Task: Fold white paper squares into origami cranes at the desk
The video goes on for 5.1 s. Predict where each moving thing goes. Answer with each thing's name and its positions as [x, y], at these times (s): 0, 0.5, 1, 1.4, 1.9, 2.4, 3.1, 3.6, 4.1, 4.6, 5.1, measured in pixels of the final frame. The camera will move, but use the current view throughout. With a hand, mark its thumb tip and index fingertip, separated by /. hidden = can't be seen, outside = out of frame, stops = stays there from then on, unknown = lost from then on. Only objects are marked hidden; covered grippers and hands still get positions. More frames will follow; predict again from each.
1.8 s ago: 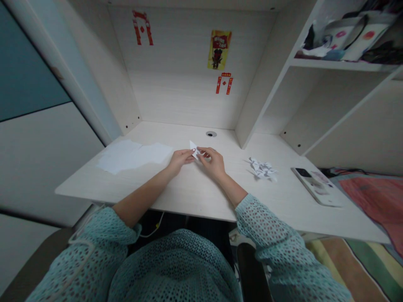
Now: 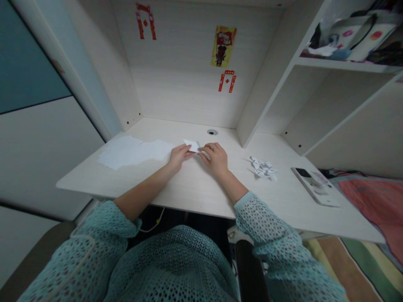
partly folded white paper crane: [193, 146] [196, 144] [196, 148] [201, 149] stops
left hand: [192, 146]/[192, 147] [196, 146]/[195, 138] [196, 147]/[195, 139] [200, 150]/[200, 143] [204, 157]/[204, 150] [200, 152]/[200, 144] stops
right hand: [200, 154]/[199, 150] [201, 150]/[200, 151] [201, 149]/[201, 150] [205, 151]/[204, 146] [205, 152]/[200, 147] [209, 152]/[202, 142] [210, 150]/[205, 142] [202, 153]/[202, 144] stops

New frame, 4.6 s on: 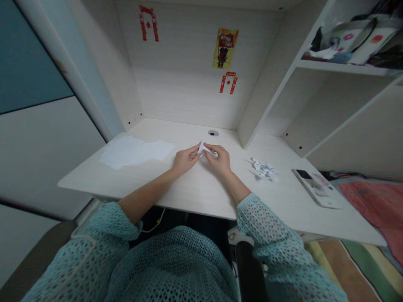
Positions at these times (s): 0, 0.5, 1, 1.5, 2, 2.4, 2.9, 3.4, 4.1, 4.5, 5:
left hand: [200, 155]/[202, 144] [200, 154]/[199, 143] [199, 153]/[196, 142] [195, 149]/[197, 144] [199, 154]/[201, 147] [200, 155]/[202, 150] [198, 159]/[202, 154] stops
right hand: [206, 152]/[204, 144] [205, 152]/[202, 145] [205, 156]/[199, 147] [203, 152]/[200, 146] [200, 155]/[204, 141] [199, 154]/[203, 143] [196, 158]/[201, 146] [204, 153]/[200, 147] [201, 154]/[199, 145] [201, 155]/[200, 147] [204, 152]/[202, 150]

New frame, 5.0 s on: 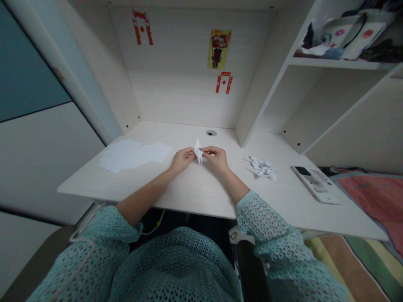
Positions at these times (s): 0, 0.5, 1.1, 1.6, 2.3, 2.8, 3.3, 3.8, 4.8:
left hand: [196, 156]/[199, 154] [197, 153]/[200, 152] [198, 153]/[199, 155] [197, 152]/[198, 152] [199, 154]/[198, 151] [200, 153]/[200, 154] [196, 150]/[195, 147] [197, 153]/[195, 146] [194, 152]/[191, 146]

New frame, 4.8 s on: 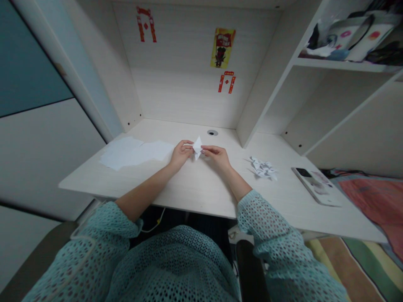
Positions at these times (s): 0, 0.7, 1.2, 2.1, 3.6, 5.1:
partly folded white paper crane: [197, 148] [200, 151] [201, 154] [199, 156] [198, 159] [197, 159]
left hand: [195, 151]/[192, 145] [198, 150]/[196, 148] [200, 153]/[200, 150] [198, 150]/[198, 153] [195, 146]/[198, 149] [196, 147]/[195, 150]
right hand: [203, 152]/[202, 148] [204, 150]/[203, 148] [203, 151]/[204, 149] [200, 152]/[200, 154] [198, 157]/[199, 161] [197, 156]/[198, 162]

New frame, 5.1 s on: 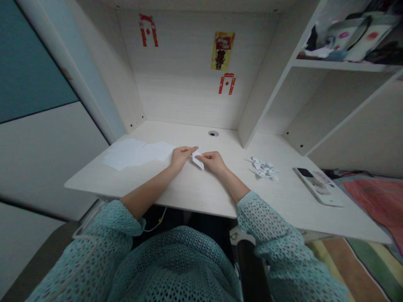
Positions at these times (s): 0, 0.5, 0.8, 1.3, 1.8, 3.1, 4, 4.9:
partly folded white paper crane: [198, 159] [198, 158] [200, 157] [199, 157] [201, 153] [194, 150] [191, 149] [201, 144]
left hand: [197, 148]/[196, 151] [195, 146]/[196, 150] [198, 151]/[199, 155] [199, 150]/[200, 153] [200, 146]/[203, 148] [193, 141]/[195, 142] [190, 139]/[191, 140] [200, 147]/[200, 142]
right hand: [198, 157]/[199, 162] [198, 156]/[199, 161] [199, 152]/[199, 158] [199, 153]/[200, 160] [201, 150]/[202, 159] [193, 158]/[193, 157] [192, 160]/[195, 148] [203, 147]/[203, 141]

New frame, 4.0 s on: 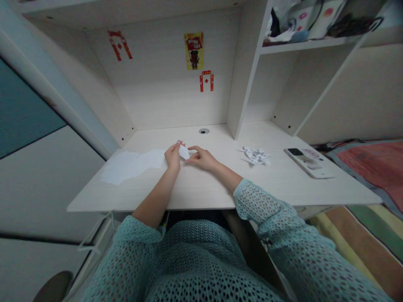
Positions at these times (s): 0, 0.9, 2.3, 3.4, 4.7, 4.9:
partly folded white paper crane: [184, 152] [193, 145] stops
left hand: [181, 142]/[183, 143] [192, 148]/[191, 143] [192, 147]/[192, 145] [192, 149]/[189, 141] stops
right hand: [187, 162]/[188, 150] [195, 148]/[194, 142] [196, 144]/[195, 145] [198, 142]/[198, 143] [196, 146]/[195, 143] [196, 146]/[195, 142]

